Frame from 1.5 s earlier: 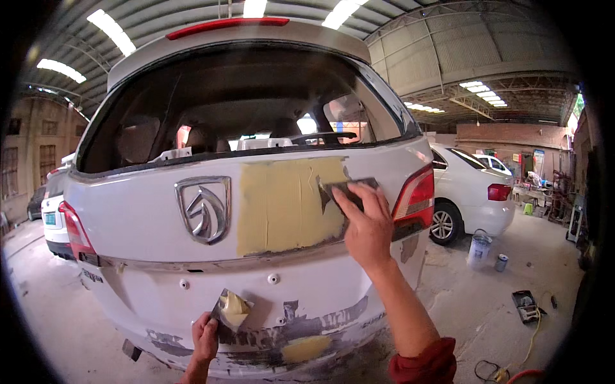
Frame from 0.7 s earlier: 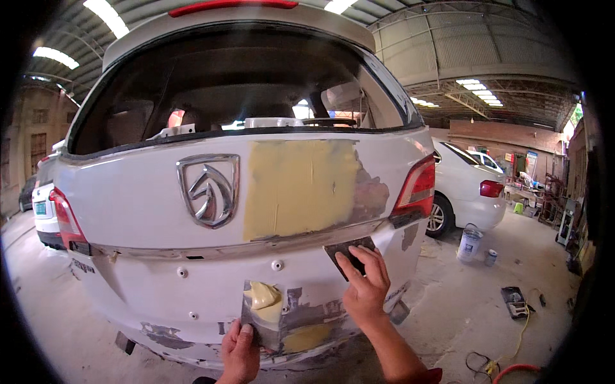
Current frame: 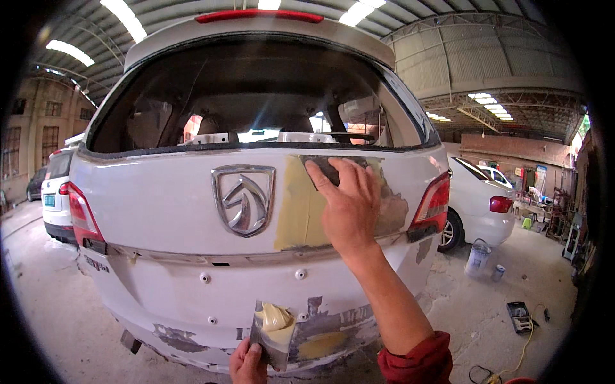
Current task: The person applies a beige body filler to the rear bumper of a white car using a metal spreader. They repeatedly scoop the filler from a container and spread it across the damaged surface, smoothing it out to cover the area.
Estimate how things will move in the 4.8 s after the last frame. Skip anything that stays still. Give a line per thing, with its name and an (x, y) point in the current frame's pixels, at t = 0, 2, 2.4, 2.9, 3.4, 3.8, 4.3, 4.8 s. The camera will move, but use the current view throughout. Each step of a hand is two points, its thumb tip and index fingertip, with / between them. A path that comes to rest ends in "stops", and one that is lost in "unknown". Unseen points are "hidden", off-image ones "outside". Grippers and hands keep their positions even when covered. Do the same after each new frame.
dark metal spreader: (332, 170) (354, 317) (392, 174) (390, 180) (395, 228) (375, 169) (372, 174) (365, 242)
metal palette blade with beige filler: (273, 334) (265, 328) (280, 351) (280, 352) (281, 357) (282, 357) (285, 359) (293, 358)
left hand: (255, 346)/(259, 331) (243, 341)/(252, 334) (259, 363)/(265, 362) (263, 367)/(266, 359) (264, 370)/(266, 365) (264, 370)/(265, 373) (266, 371)/(272, 363) (272, 371)/(276, 369)
right hand: (336, 189)/(313, 165) (354, 332)/(340, 322) (398, 191)/(384, 170) (393, 199)/(378, 180) (395, 248)/(382, 229) (378, 189)/(360, 166) (368, 196)/(353, 173) (358, 258)/(346, 241)

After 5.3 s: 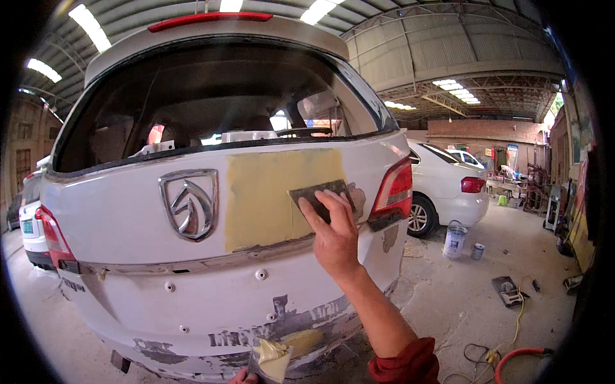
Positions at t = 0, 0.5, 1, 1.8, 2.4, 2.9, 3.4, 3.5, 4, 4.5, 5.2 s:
dark metal spreader: (321, 201) (342, 252) (295, 328) (316, 160) (318, 206) (332, 247) (314, 162) (313, 168) (333, 240) (355, 201) (372, 196)
metal palette blade with beige filler: (270, 362) (271, 355) (271, 331) (245, 344) (256, 351) (258, 352) (261, 354) (261, 355) (266, 360) (266, 360) (271, 362)
left hand: (252, 377)/(255, 383) (251, 370)/(256, 361) (263, 361)/(259, 348) (230, 356)/(236, 353) (241, 363)/(244, 352) (241, 367)/(245, 356) (245, 367)/(251, 363) (243, 369)/(250, 366) (248, 374)/(256, 372) (248, 377)/(254, 368) (250, 375)/(253, 365)
right hand: (323, 224)/(303, 205) (343, 270)/(330, 251) (303, 349)/(279, 345) (323, 179)/(300, 158) (317, 224)/(298, 209) (332, 262)/(313, 250) (320, 181)/(295, 162) (317, 188)/(294, 170) (334, 255)/(317, 241) (354, 221)/(344, 202) (372, 209)/(376, 185)

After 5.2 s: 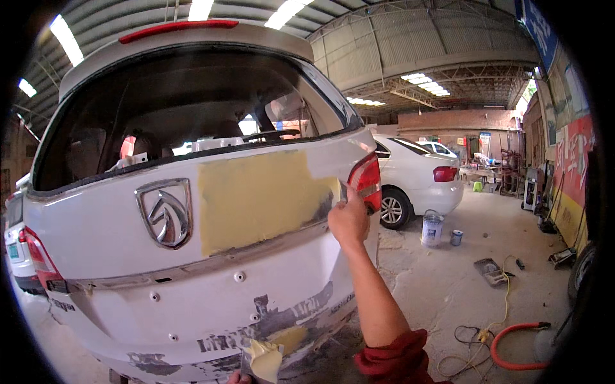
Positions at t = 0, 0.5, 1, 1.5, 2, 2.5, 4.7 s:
dark metal spreader: (341, 193) (298, 248) (320, 293) (340, 274) (337, 216) (300, 242) (256, 202)
metal palette blade with beige filler: (261, 362) (264, 347) (295, 310) (189, 271) (135, 295) (122, 284) (200, 293)
left hand: (243, 377)/(244, 367) (244, 361)/(249, 366) (278, 330)/(281, 316) (155, 263)/(171, 267) (93, 267)/(113, 305) (89, 262)/(98, 292) (172, 278)/(189, 288)
right hand: (342, 206)/(345, 183) (308, 269)/(304, 244) (325, 318)/(310, 299) (338, 284)/(339, 266) (340, 227)/(343, 209) (289, 263)/(304, 228) (254, 210)/(263, 201)

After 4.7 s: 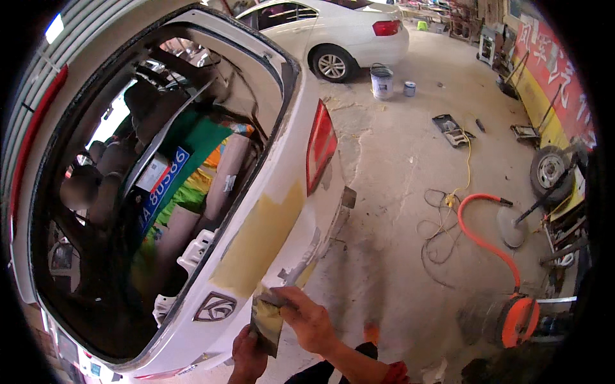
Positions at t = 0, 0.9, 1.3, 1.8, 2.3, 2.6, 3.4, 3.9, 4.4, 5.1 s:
dark metal spreader: (274, 297) (297, 195) (283, 312) (311, 204) (290, 217) (272, 253) (252, 312) (263, 356) (254, 326) (260, 343)
metal palette blade with beige filler: (266, 323) (270, 350) (266, 337) (278, 357) (266, 369) (255, 377) (242, 372) (255, 364) (255, 375) (244, 379)
left hand: (252, 331)/(258, 322) (255, 354)/(267, 351) (273, 353)/(256, 345) (262, 364)/(277, 362) (251, 376)/(262, 372) (242, 383)/(249, 378) (240, 381)/(237, 373) (252, 374)/(252, 364) outside/(245, 379) outside/(238, 377)
right hand: (282, 309)/(274, 289) (298, 218)/(295, 201) (293, 318)/(283, 306) (314, 214)/(312, 196) (288, 237)/(284, 213) (271, 272)/(262, 250) (253, 325)/(246, 311) (274, 362)/(263, 351) (262, 324)/(257, 310) (268, 342)/(260, 312)

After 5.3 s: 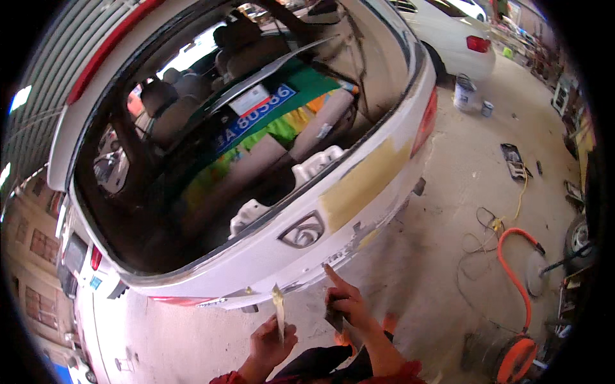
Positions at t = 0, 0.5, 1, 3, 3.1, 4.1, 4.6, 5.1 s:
dark metal spreader: (334, 313) (312, 342) (305, 340) (379, 264) (379, 259) (384, 172) stops
metal palette blade with beige filler: (279, 312) (271, 305) (276, 315) (326, 278) (319, 279) (354, 297) stops
left hand: (278, 329)/(288, 321) (269, 326)/(279, 321) (267, 328)/(275, 322) (321, 302)/(323, 288) (316, 304)/(318, 289) (336, 319)/(341, 308) (332, 320)/(337, 309) (329, 317)/(338, 306)
right hand: (335, 308)/(327, 269) (313, 337)/(284, 289) (317, 335)/(270, 316) (391, 279)/(382, 272) (393, 268)/(385, 260) (387, 192)/(371, 183) stops

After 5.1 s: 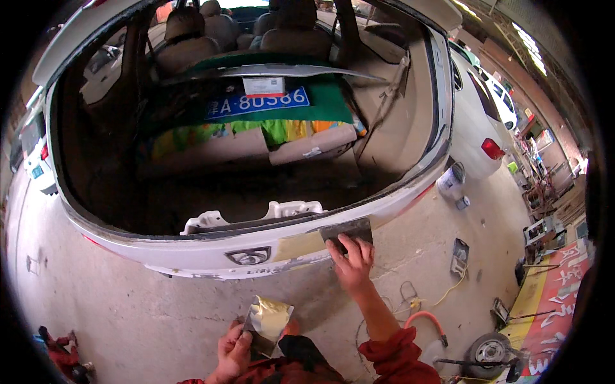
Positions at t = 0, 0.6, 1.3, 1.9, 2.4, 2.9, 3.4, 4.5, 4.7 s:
dark metal spreader: (346, 234) (334, 252) (364, 234) (345, 241) (337, 246) (324, 251) (282, 272) (291, 251) (303, 250)
metal palette blade with beige filler: (267, 324) (270, 318) (273, 315) (265, 317) (256, 318) (253, 318) (248, 313) (268, 326) (267, 323)
left hand: (244, 334)/(253, 326) (250, 331)/(261, 328) (250, 323)/(263, 317) (242, 325)/(256, 320) (236, 327)/(247, 326) (235, 330)/(239, 326) (229, 321)/(242, 318) (251, 337)/(259, 330) (250, 339)/(251, 336)
right hand: (341, 255)/(331, 245) (328, 270)/(321, 260) (364, 258)/(356, 235) (338, 260)/(330, 238) (326, 264)/(318, 244) (308, 275)/(301, 246) (280, 288)/(272, 265) (298, 252)/(302, 248) (310, 249)/(314, 244)

